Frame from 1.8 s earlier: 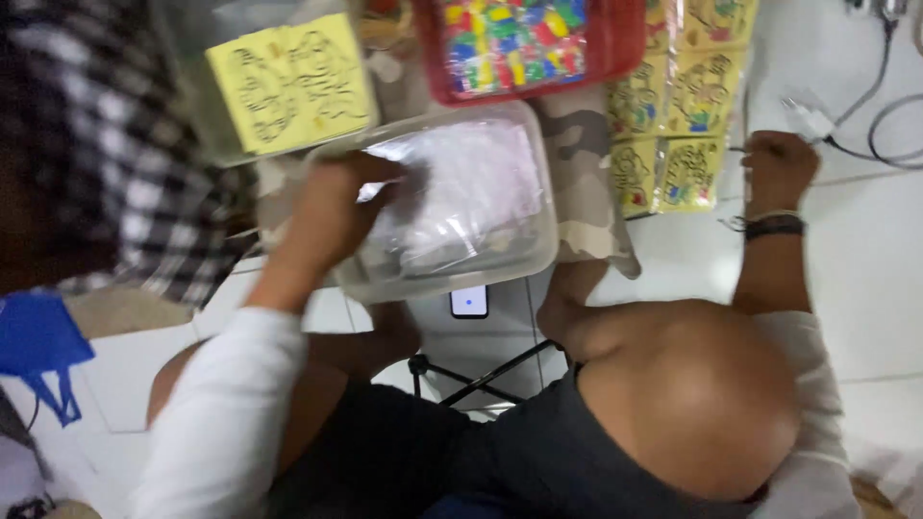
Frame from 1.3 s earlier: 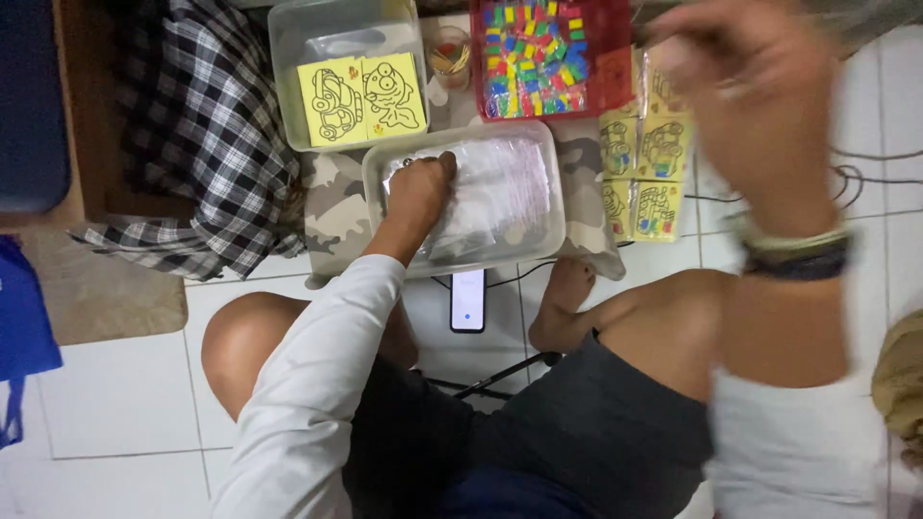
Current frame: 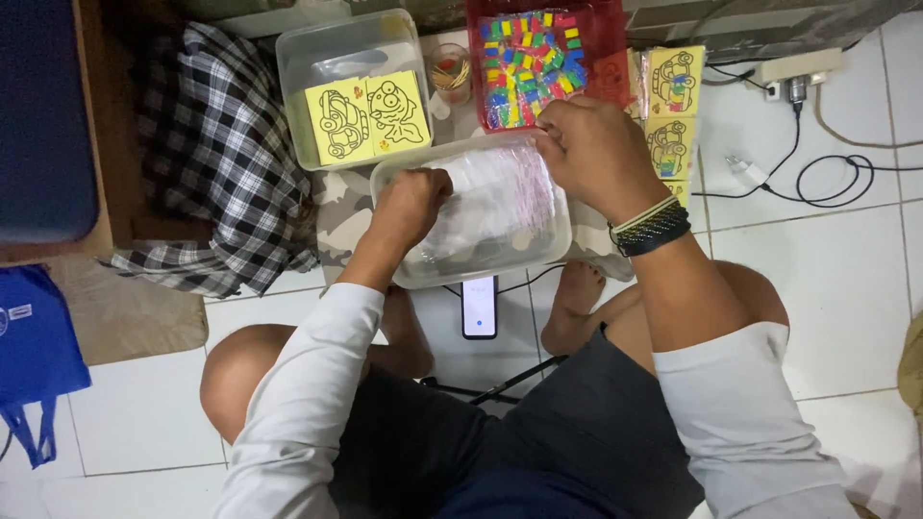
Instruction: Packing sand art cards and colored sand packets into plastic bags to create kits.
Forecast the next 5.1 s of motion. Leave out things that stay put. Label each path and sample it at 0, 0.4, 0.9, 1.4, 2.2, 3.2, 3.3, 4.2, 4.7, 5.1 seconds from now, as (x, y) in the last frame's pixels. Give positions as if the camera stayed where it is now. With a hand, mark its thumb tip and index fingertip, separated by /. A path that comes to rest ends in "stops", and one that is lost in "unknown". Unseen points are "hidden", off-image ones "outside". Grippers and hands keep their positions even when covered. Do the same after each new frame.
clear plastic bag: hidden (481, 193) (468, 162) (482, 171) (469, 154) (194, 72) (185, 67) (258, 67) (400, 96) (429, 123)
yellow sand art card with car drawing: (340, 123) (340, 123) (340, 123) (340, 123) (340, 123) (344, 124) (360, 124) (399, 11) outside (400, 34)
left hand: (440, 199)/(443, 197) (443, 195)/(445, 193) (412, 178)/(416, 158) (460, 190)/(469, 176) (456, 184)/(455, 160) (213, 109)/(191, 86) (207, 110)/(182, 83) (275, 114)/(261, 91) (407, 144)/(406, 120) (407, 143)/(408, 116)
right hand: (545, 141)/(547, 130) (514, 203)/(512, 184) (514, 133)/(506, 126) (483, 143)/(479, 135) (466, 191)/(462, 157) (385, 98)/(376, 88) (370, 90)/(365, 77) outside (543, 5)/(561, 3) (481, 27)/outside

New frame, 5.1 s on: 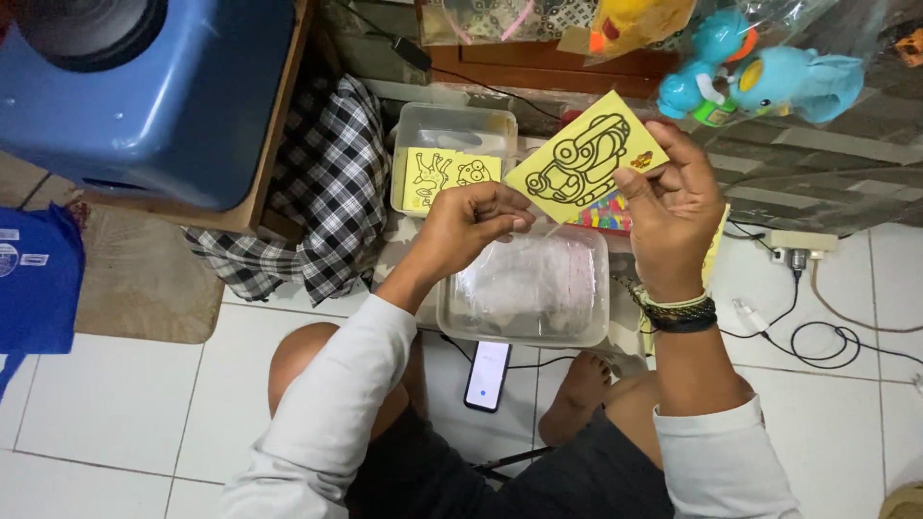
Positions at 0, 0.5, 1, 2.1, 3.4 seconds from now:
yellow sand art card with car drawing: (584, 159) (537, 202) (509, 228) (506, 232) (514, 236)
left hand: (521, 223)/(526, 205) (521, 232)/(523, 218) (521, 226)/(521, 212) (501, 235)/(508, 225) (503, 240)/(514, 226)
right hand: (617, 164)/(649, 130) (580, 183)/(589, 172) (553, 205)/(537, 195) (577, 220)/(565, 214) (553, 233)/(553, 230)

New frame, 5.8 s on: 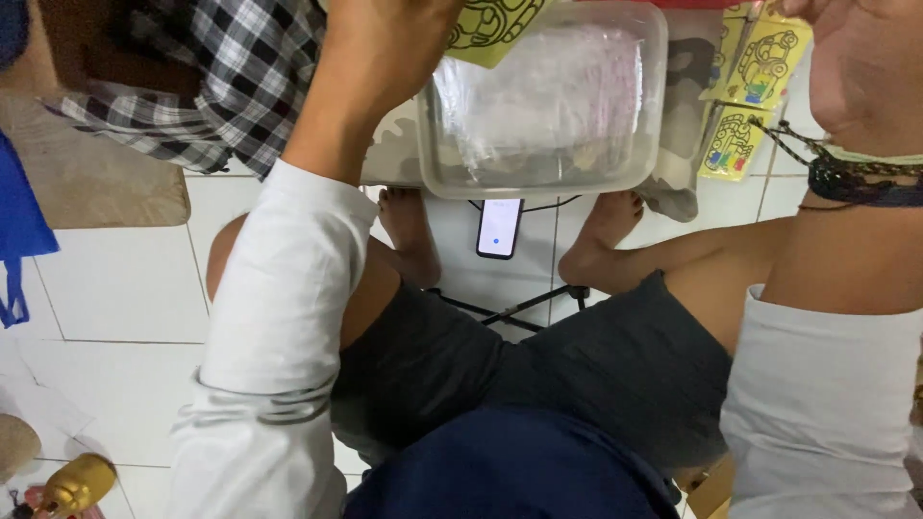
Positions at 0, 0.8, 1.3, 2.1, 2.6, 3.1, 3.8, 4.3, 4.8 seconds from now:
clear plastic bag: (498, 26) (538, 7) (561, 13) (549, 1) outside outside outside outside outside
yellow sand art card with car drawing: (493, 22) (524, 16) (539, 34) (515, 31) (502, 26) (508, 20) outside outside outside
multicolored sand packet: hidden hidden outside outside outside (529, 14) outside outside outside
left hand: outside (503, 6)/outside (517, 33)/(523, 8) (502, 29)/(513, 1) (493, 21)/outside (502, 11)/outside outside outside outside
right hand: (739, 93)/(750, 91) outside outside outside outside outside outside outside outside

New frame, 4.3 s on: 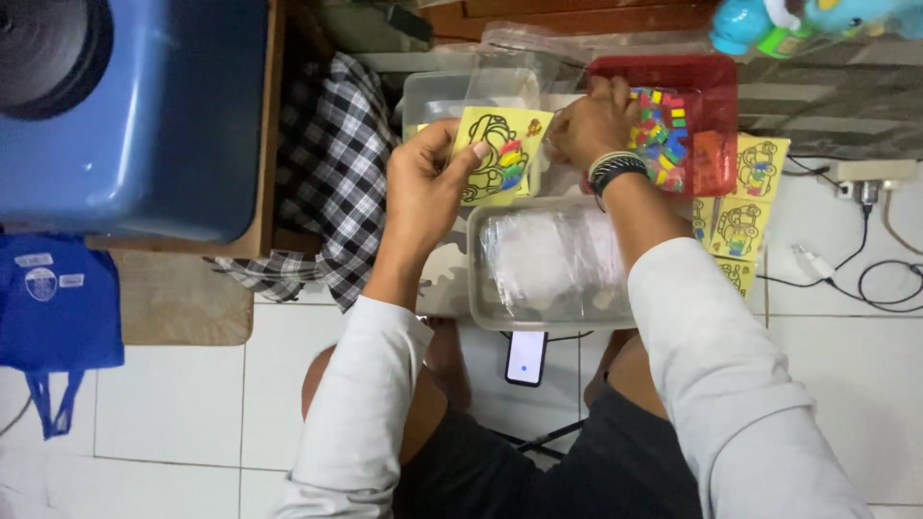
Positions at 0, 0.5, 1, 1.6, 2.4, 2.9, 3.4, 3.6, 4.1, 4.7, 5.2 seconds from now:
clear plastic bag: (508, 123) (477, 112) (486, 120) (569, 172) (584, 194) (583, 193) (571, 208) (565, 207) (562, 190) (562, 195) (567, 178)
yellow sand art card with car drawing: (499, 154) (471, 150) (481, 154) (553, 192) (566, 207) (571, 207) (565, 220) (559, 219) (557, 205) (554, 213) (559, 192)
multicolored sand packet: (512, 166) (491, 158) (497, 161) (557, 202) (580, 222) (585, 223) (572, 235) (560, 238) (560, 229) (554, 234) (560, 239)
thin wooden stick: hidden hidden (570, 74) (668, 133) (600, 164) (620, 164) hidden hidden hidden hidden hidden
left hand: (478, 149)/(483, 136) (454, 143)/(454, 125) (463, 143)/(464, 128) (533, 191)/(537, 173) (561, 203)/(565, 186) (567, 199)/(564, 187) (576, 204)/(580, 172) (560, 183)/(568, 167) (523, 165)/(533, 156) (545, 187)/(544, 184) (534, 174)/(529, 180)
right hand: (558, 146)/(556, 128) (560, 137)/(555, 126) (585, 93)/(584, 81) (694, 126)/(733, 119) (593, 167)/(607, 146) (612, 167)/(621, 142) (594, 185)/(602, 185) (588, 184)/(593, 175) (591, 167)/(597, 163) (597, 157)/(598, 152) (609, 144)/(598, 148)

